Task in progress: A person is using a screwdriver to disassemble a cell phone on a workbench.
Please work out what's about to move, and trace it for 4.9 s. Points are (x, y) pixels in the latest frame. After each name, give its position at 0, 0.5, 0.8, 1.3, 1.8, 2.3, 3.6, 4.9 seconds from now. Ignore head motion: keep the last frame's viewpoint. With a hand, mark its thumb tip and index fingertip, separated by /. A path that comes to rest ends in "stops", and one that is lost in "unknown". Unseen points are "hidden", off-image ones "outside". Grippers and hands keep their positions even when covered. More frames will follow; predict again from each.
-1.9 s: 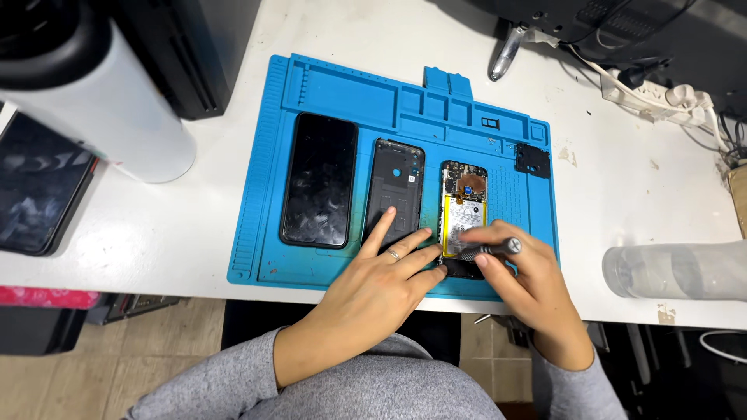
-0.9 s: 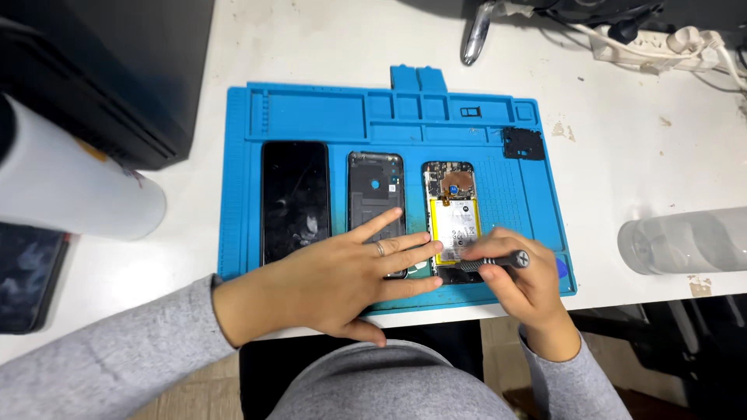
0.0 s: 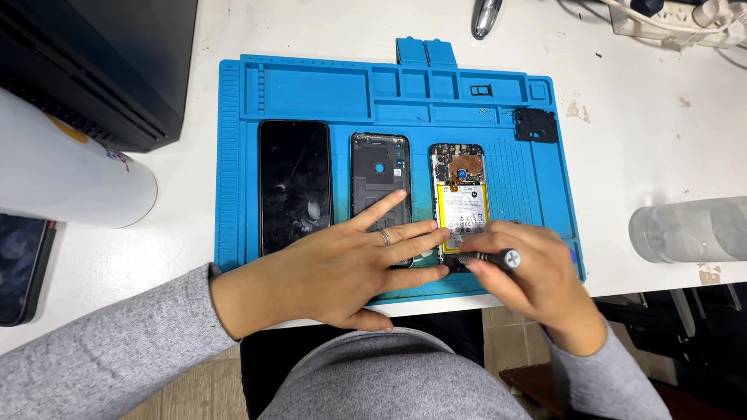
gray metal precision screwdriver: (481, 258) (519, 238) (606, 226) (591, 245) (601, 248) (604, 246) (596, 242) (597, 243)
left hand: (395, 335)/(448, 273) (391, 334)/(448, 277) (434, 289)/(459, 242) (485, 109)/(478, 125) (504, 110)/(485, 119) (489, 191)/(493, 200) (457, 255)/(463, 256) (458, 254)/(458, 262)
right hand: (467, 262)/(463, 254) (516, 238)/(505, 236) (623, 217)/(589, 219) (600, 234)/(574, 234) (611, 239)/(581, 236) (612, 239)/(582, 233) (607, 233)/(578, 231) (608, 234)/(577, 234)

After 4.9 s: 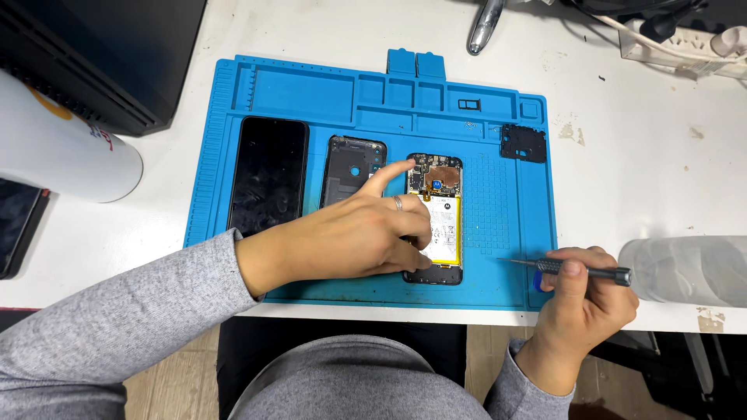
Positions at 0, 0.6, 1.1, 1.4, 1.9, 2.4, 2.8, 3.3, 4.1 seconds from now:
gray metal precision screwdriver: (570, 268) (568, 267) (566, 268) (584, 267) (528, 249) (508, 258) (494, 267) (485, 266) (480, 257)
left hand: (418, 263)/(418, 271) (420, 265)/(418, 267) (421, 268)/(414, 273) (411, 256)/(416, 261) (373, 327)/(414, 282) (359, 339)/(413, 286) stops
right hand: (578, 259)/(553, 258) (575, 257)/(552, 258) (574, 256)/(553, 257) (598, 263)/(571, 253) (529, 260)/(532, 235) (523, 259)/(506, 247) (495, 270)/(480, 259) (487, 271)/(472, 261) (458, 259)/(452, 261)

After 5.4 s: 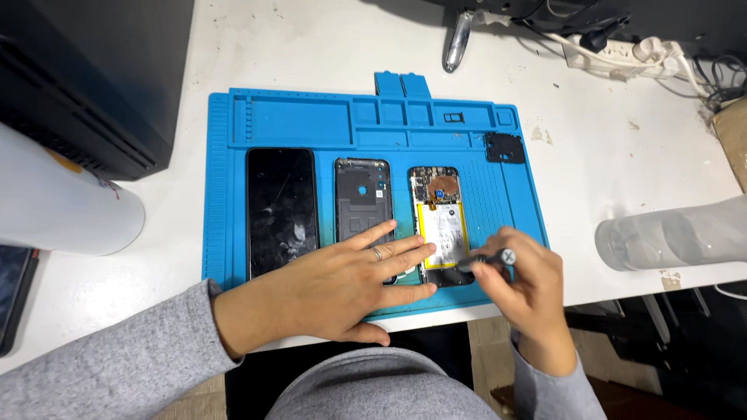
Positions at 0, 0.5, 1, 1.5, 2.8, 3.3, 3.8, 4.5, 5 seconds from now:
right hand: (477, 259)/(476, 257) (481, 266)/(473, 260) (469, 265)/(467, 256) (483, 257)/(465, 254) (468, 252)/(475, 256) (475, 270)/(462, 261) (464, 258)/(457, 251) (459, 253)/(475, 259) (473, 267)/(464, 259)

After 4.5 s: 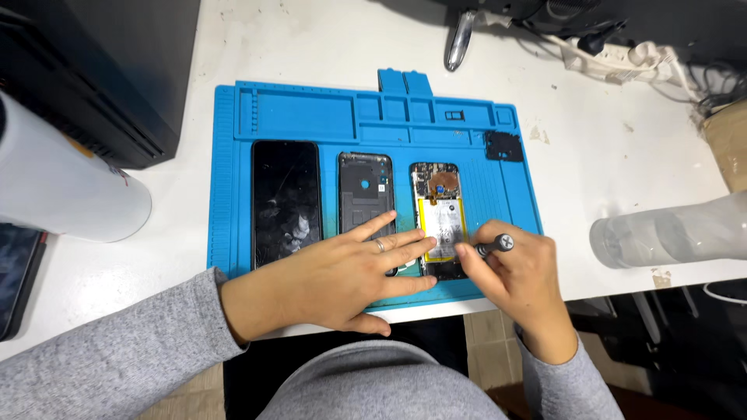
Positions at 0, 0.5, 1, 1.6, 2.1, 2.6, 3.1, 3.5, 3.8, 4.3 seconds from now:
gray metal precision screwdriver: (482, 250) (481, 253) (483, 246) (474, 245) (480, 253) (476, 248) (478, 251) (479, 255) (488, 256) (501, 256)
right hand: (460, 245)/(475, 251) (474, 260)/(465, 252) (463, 251)/(458, 248) (455, 240)/(466, 250) (479, 251)/(455, 248) (463, 241)/(475, 254) (476, 253)/(457, 247) (468, 258)/(455, 255) (477, 256)/(485, 271) (500, 248)/(490, 253)

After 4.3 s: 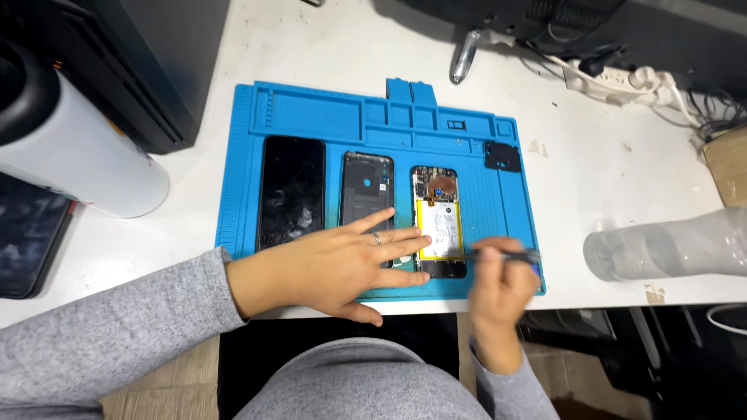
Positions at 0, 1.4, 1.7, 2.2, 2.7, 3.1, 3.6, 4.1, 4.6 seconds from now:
gray metal precision screwdriver: (493, 255) (560, 259) (560, 254) (557, 253) stops
left hand: (379, 325)/(428, 279) (456, 133)/(460, 139) (438, 178)/(446, 177) (413, 189)/(420, 185) (397, 216)/(385, 228) (397, 213)/(390, 232) (406, 217)/(406, 224) (438, 240)/(438, 243) (457, 248)/(447, 252)
right hand: (492, 247)/(482, 254) (565, 250)/(539, 250) (566, 245)/(537, 245) stops

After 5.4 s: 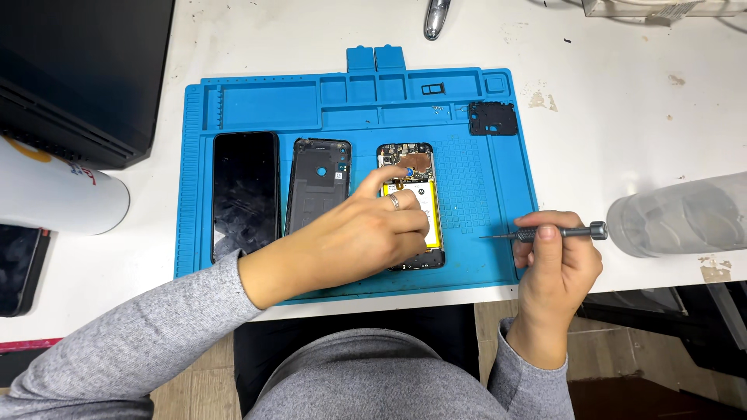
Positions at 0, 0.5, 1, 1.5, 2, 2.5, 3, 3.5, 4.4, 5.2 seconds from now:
gray metal precision screwdriver: (544, 233) (544, 233) (542, 232) (534, 229) (501, 223) (470, 236) (465, 239) (468, 234) (452, 229) (468, 239)
left hand: (422, 241)/(417, 244) (415, 245)/(417, 249) (412, 249)/(412, 249) (368, 279)/(394, 249) (346, 317)/(392, 274) stops
right hand: (549, 224)/(519, 227) (548, 224)/(520, 227) (545, 223)/(519, 226) (540, 230)/(523, 219) (503, 226)/(496, 214) (470, 239)/(458, 229) (464, 243)/(454, 233) (436, 229)/(445, 229) (438, 226)/(440, 231) (439, 237)/(436, 243)

